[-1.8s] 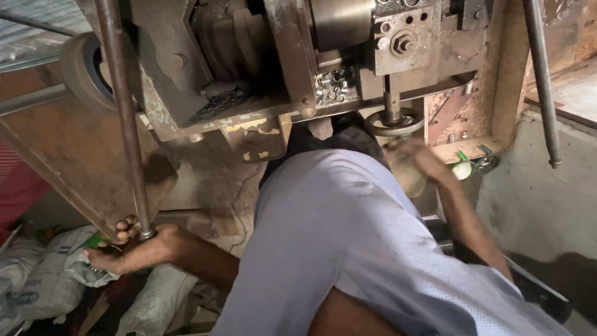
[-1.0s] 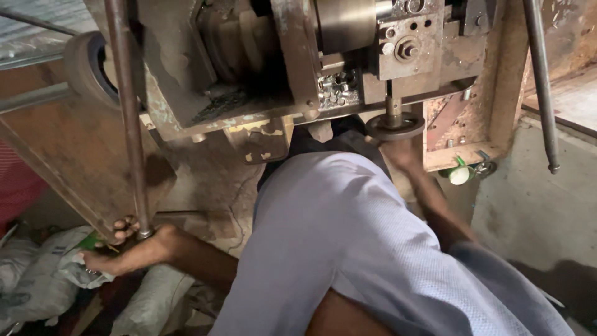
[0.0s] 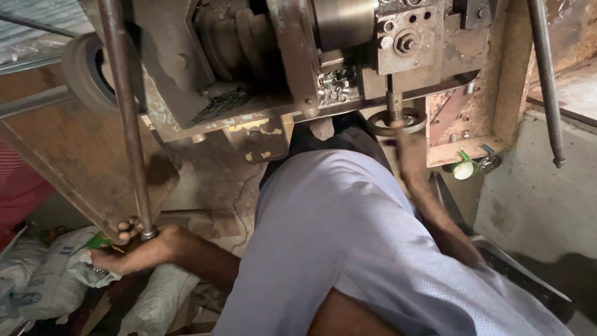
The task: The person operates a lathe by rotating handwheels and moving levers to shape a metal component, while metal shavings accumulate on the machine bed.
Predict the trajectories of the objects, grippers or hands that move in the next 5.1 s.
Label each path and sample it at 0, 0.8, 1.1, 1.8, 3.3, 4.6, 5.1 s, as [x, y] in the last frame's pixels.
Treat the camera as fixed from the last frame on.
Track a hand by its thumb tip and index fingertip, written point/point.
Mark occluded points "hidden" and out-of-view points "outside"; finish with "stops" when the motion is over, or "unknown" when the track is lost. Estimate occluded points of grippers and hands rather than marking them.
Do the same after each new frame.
left hand: [91, 264]/[108, 238] [161, 241]/[109, 261] [87, 263]/[106, 243] [87, 261]/[112, 245] [158, 235]/[84, 254] [96, 266]/[94, 242] [103, 266]/[97, 247]
right hand: [398, 127]/[389, 138] [383, 129]/[386, 126] [404, 130]/[398, 138] [439, 116]/[415, 130] [397, 136]/[388, 131] [366, 138]/[364, 137] [375, 129]/[379, 125]

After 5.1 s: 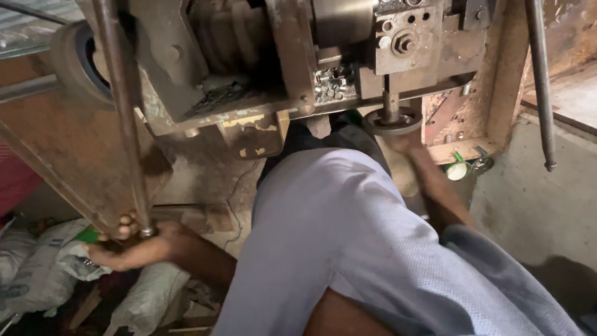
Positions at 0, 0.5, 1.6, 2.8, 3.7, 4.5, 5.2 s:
left hand: [99, 259]/[92, 240] [132, 243]/[77, 245] [124, 252]/[89, 243] [88, 258]/[109, 237] [85, 260]/[87, 241] [97, 262]/[106, 244] [83, 256]/[103, 238]
right hand: [374, 124]/[378, 120] [413, 122]/[404, 118] [412, 116]/[408, 143] [391, 122]/[388, 120] [437, 110]/[416, 133] [389, 125]/[385, 120] [368, 143]/[371, 145]

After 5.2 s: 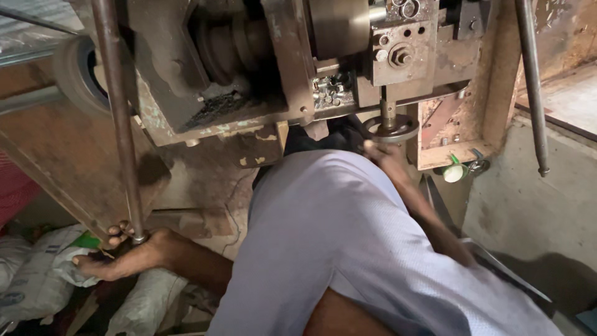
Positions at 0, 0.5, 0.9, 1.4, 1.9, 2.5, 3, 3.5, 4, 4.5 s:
round metal handwheel: [390, 128] [390, 128] [389, 127] [391, 123] [391, 127] [388, 129] [388, 127] [391, 125] [357, 124] [288, 161]
long steel lever with flared tip: [118, 106] [118, 108] [118, 108] [117, 104] [121, 109] [116, 110] [116, 111] [117, 106] [89, 183] [105, 232]
left hand: [77, 263]/[97, 245] [77, 264]/[101, 251] [81, 264]/[97, 243] [92, 263]/[85, 246] [158, 234]/[85, 264] [77, 261]/[97, 247] [153, 240]/[79, 256] [86, 267]/[77, 260] [147, 290]/[91, 323] [148, 314]/[121, 327]
right hand: [364, 150]/[367, 151] [429, 121]/[405, 122] [424, 123]/[402, 124] [393, 143]/[387, 142] [362, 143]/[370, 131] [417, 122]/[399, 122] [410, 121]/[398, 149] [405, 138]/[400, 141] [365, 128]/[367, 119] [296, 179]/[297, 175]

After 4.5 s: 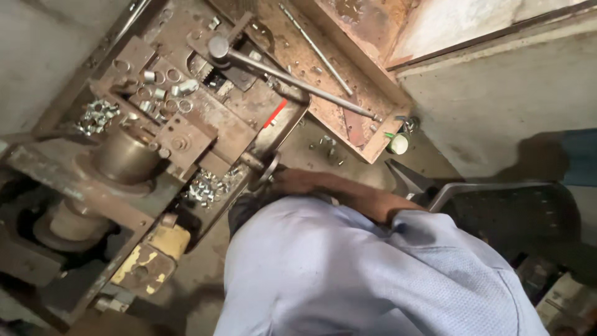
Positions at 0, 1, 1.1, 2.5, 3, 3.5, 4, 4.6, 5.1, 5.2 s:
round metal handwheel: [268, 172] [271, 171] [294, 142] [354, 127] stops
long steel lever with flared tip: [65, 222] [82, 323] [74, 233] [140, 101] [149, 103] [148, 107] [147, 106] [142, 99] [146, 91] [143, 90]
left hand: [97, 314]/[66, 329] [142, 281]/[122, 293] [158, 254]/[137, 262] [182, 166]/[180, 159] [188, 165]/[186, 159] [186, 166]/[182, 162] stops
right hand: [272, 188]/[275, 186] [282, 181]/[287, 176] [318, 153]/[309, 150] outside outside outside outside outside outside outside

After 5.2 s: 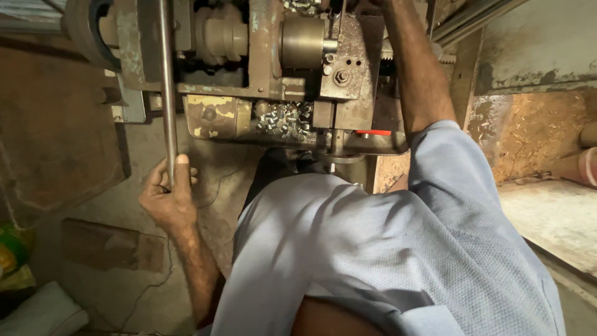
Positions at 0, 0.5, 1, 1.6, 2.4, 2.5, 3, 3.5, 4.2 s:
round metal handwheel: [337, 158] [337, 158] [337, 158] [325, 154] [305, 154] stops
long steel lever with flared tip: [168, 84] [168, 82] [168, 95] [162, 98] [143, 85] [138, 82] [131, 75] [136, 90] [43, 98]
steel lever with round hub: [437, 54] [437, 54] [437, 54] [437, 54] [437, 54] [437, 54] [437, 54] [437, 54] [380, 60]
left hand: [182, 158]/[178, 156] [180, 157]/[177, 157] [182, 158]/[176, 155] [179, 157]/[172, 151] [176, 167]/[171, 149] [175, 168]/[169, 145] [171, 168]/[167, 141] [176, 179]/[161, 147] [143, 190]/[66, 168]
right hand: outside outside/[374, 7] [380, 7]/[361, 30] [327, 134]/[333, 131] [298, 91]/[296, 72] [295, 84]/[290, 63] [299, 70]/[291, 50] [297, 96]/[290, 78] [392, 94]/[418, 81]

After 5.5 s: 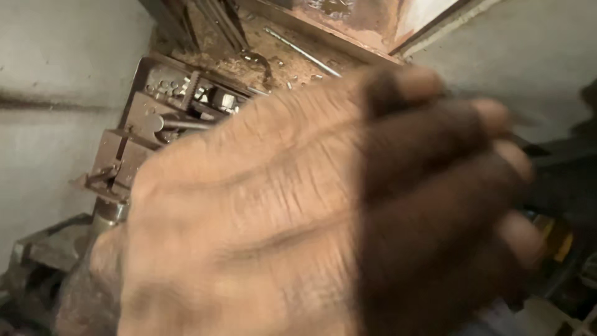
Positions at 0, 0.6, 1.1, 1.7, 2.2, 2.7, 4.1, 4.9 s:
long steel lever with flared tip: hidden hidden [132, 194] [153, 83] [163, 83] [147, 90] [118, 73] [112, 73]
steel lever with round hub: [210, 125] [242, 139] [369, 86] [432, 76] [461, 81] [460, 97] stops
left hand: [362, 281]/[393, 118] [512, 317]/[489, 143] [390, 204]/[392, 175] [140, 179]/[144, 168] [104, 183]/[116, 164] [85, 203]/[86, 182] [17, 199]/[52, 195] [8, 194]/[44, 188]
right hand: [243, 142]/[261, 128] [242, 151]/[253, 131] [356, 95]/[377, 85] [428, 97]/[448, 107] [448, 107]/[473, 103] [400, 147]/[399, 146] [337, 144]/[342, 148] [347, 156]/[348, 157]

